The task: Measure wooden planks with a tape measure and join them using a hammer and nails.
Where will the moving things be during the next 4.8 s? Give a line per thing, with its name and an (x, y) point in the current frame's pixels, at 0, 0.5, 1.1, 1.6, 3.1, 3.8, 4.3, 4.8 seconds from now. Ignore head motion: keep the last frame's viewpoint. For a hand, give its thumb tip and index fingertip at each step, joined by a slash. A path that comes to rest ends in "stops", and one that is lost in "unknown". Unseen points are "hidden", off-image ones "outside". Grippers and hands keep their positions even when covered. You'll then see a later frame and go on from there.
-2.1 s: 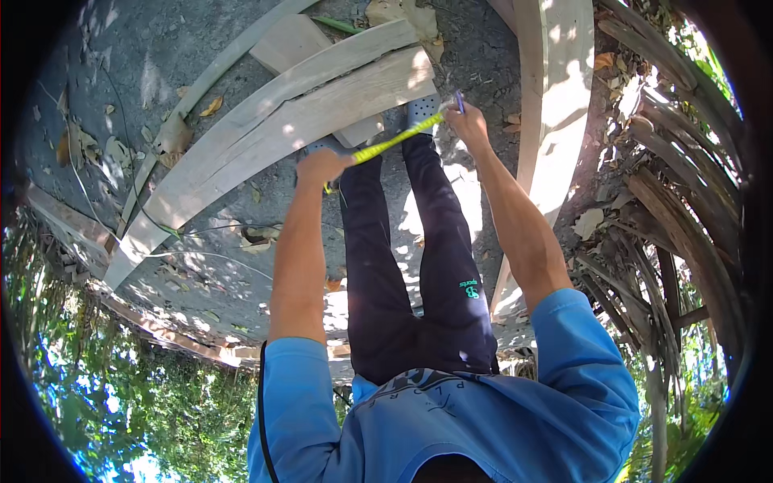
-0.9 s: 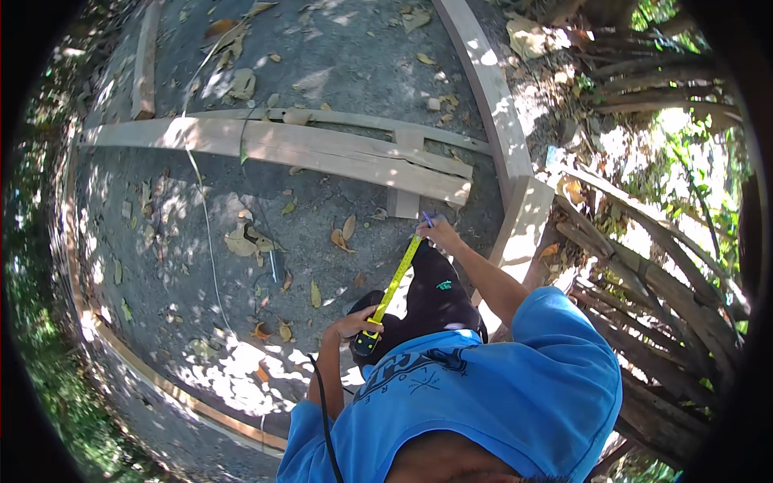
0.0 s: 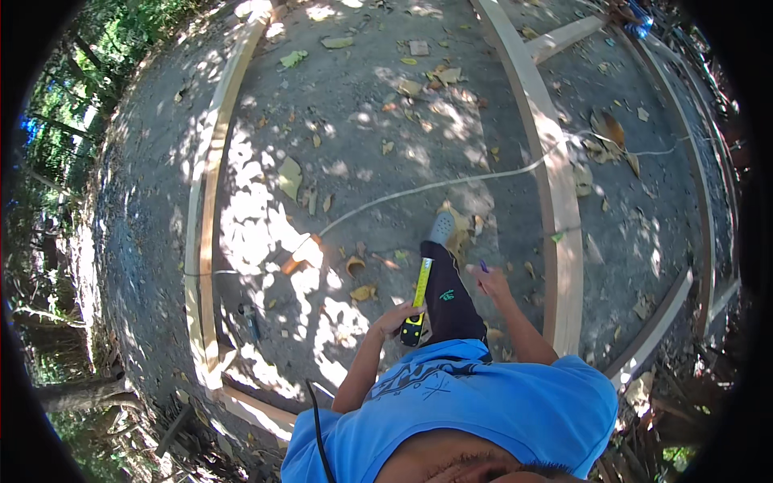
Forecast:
yellow and black tape measure: (412, 328) (368, 126) (397, 21) outside outside outside outside outside
purple pen: (484, 268) (387, 94) hidden hidden outside outside outside outside
left hand: (423, 311)/(427, 310) (355, 108)/(366, 112) (392, 12)/(394, 19) outside/(383, 2) outside outside outside outside
right hand: (471, 266)/(475, 281) (376, 97)/(389, 107) (397, 8)/(391, 18) outside outside outside outside outside

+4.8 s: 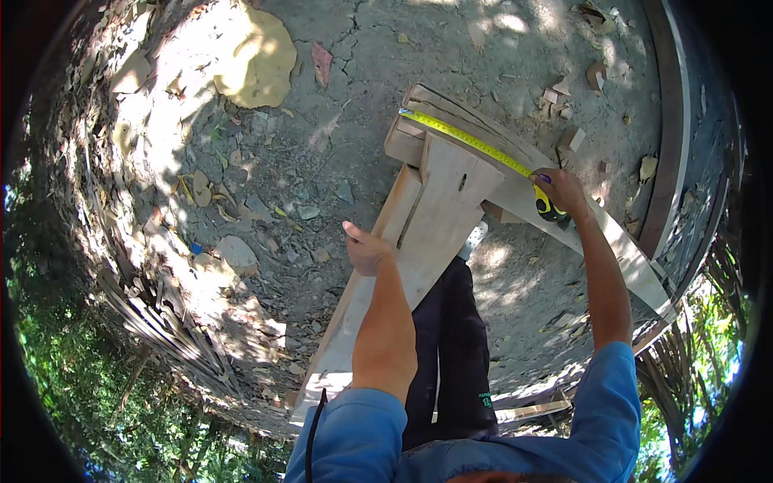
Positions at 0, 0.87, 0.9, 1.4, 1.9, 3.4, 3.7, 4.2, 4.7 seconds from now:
yellow and black tape measure: (548, 204) (540, 202) (539, 202) (538, 202) (536, 203) (569, 169) (570, 170) (567, 178) (558, 188)
left hand: (347, 223)/(362, 233) (346, 225)/(363, 237) (346, 226)/(363, 237) (346, 224)/(361, 235) (348, 225)/(365, 236) (361, 218)/(373, 227) stops
right hand: (536, 179)/(538, 178) (532, 180)/(533, 174) (532, 180)/(533, 174) (531, 180)/(534, 175) (530, 177)/(535, 174) (550, 149)/(555, 152) (551, 149)/(555, 154) (546, 150)/(555, 153) (540, 158)/(550, 159)

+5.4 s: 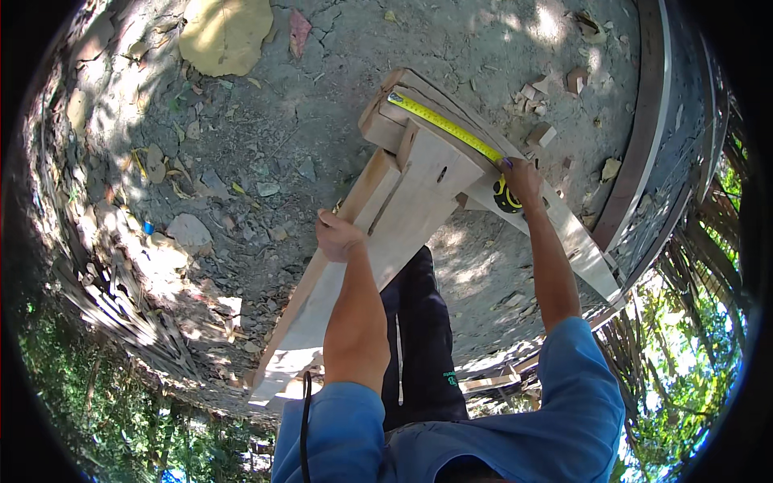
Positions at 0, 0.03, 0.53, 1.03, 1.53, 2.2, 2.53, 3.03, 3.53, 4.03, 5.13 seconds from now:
yellow and black tape measure: (507, 196) (507, 196) (507, 191) (511, 221) (412, 354) (350, 417) (313, 411) (230, 383) (209, 378) (211, 376) (253, 388)
purple pen: (506, 165) (506, 166) (506, 158) (516, 191) hidden hidden hidden (229, 382) (212, 377) hidden hidden
left hand: (322, 211)/(330, 218) (322, 211)/(330, 218) (319, 210)/(326, 215) (323, 237)/(323, 229) (384, 357)/(389, 346) (328, 416)/(330, 411) (297, 410)/(299, 405) (260, 393)/(264, 397) stops
right hand: (500, 163)/(508, 165) (500, 163)/(508, 164) (500, 160)/(507, 159) (504, 195)/(508, 190) (395, 346)/(402, 341) (339, 415)/(346, 412) (304, 408)/(308, 405) (233, 385)/(230, 379) (217, 379)/(210, 374) (219, 377)/(212, 374) (248, 385)/(252, 382)

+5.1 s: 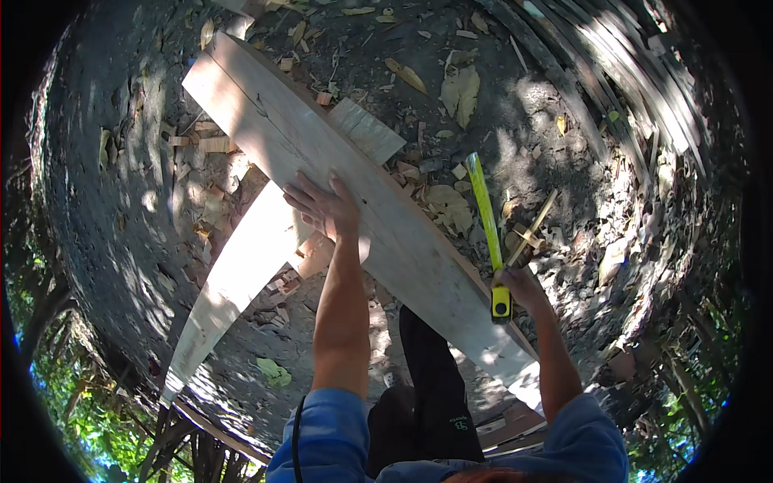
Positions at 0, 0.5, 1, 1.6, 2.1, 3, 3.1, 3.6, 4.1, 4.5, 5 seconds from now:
yellow and black tape measure: (501, 303) (462, 450) (461, 480) (474, 472) (476, 472) (535, 430) stops
left hand: (336, 178)/(299, 177) (382, 291)/(380, 293) (452, 460)/(444, 452) (551, 435)/(544, 431) (533, 412)/(531, 406) (575, 403)/(569, 399) stops
right hand: (499, 274)/(495, 288) (480, 437)/(467, 437) (484, 478)/(473, 472) (493, 468)/(481, 465) (487, 464)/(479, 465) (542, 422)/(538, 424) stops

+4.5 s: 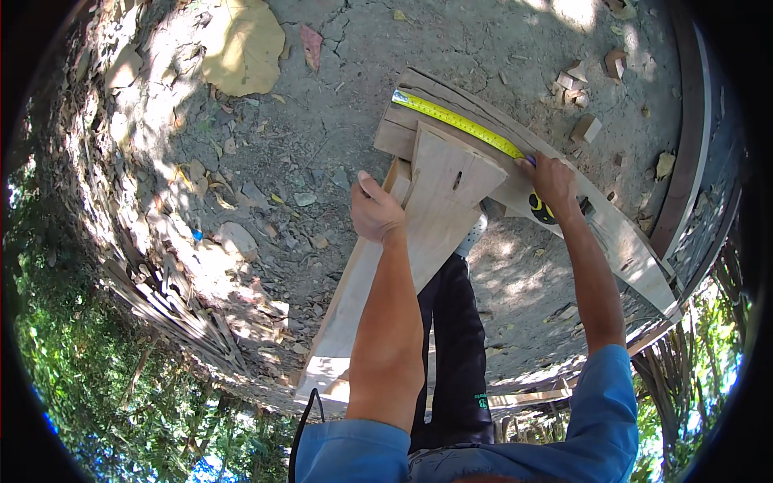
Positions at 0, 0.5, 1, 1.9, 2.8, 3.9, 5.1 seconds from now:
yellow and black tape measure: (543, 208) (544, 207) (544, 206) (544, 207) (554, 212) (559, 414) (633, 385)
purple pen: (530, 161) (529, 160) (530, 162) (530, 161) (549, 172) hidden (564, 390)
left hand: (364, 172)/(371, 184) (364, 174)/(372, 188) (364, 174)/(373, 190) (365, 173)/(372, 186) (362, 174)/(367, 189) (592, 381)/(580, 374) (632, 385)/(629, 385)
right hand: (521, 162)/(540, 166) (519, 162)/(537, 167) (520, 163)/(538, 169) (520, 162)/(537, 170) (533, 174)/(546, 181) (588, 405)/(576, 397) (567, 392)/(563, 387)

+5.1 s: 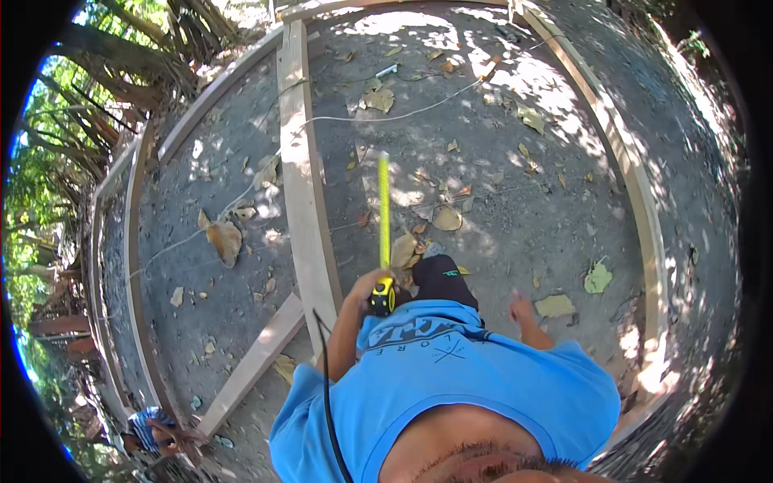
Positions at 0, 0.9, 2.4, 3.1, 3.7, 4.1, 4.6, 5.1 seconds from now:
yellow and black tape measure: (383, 296) (394, 70) (315, 24) (303, 34) stops
purple pen: (516, 295) (495, 90) outside (329, 8) (307, 18) stops
left hand: (388, 271)/(394, 277) (395, 57)/(401, 62) (314, 20)/(318, 23) (304, 31)/(306, 35) (304, 33)/(306, 36) stops
right hand: (515, 289)/(512, 304) (492, 88)/(495, 96) outside (317, 12)/(322, 14) (305, 20)/(307, 22) stops

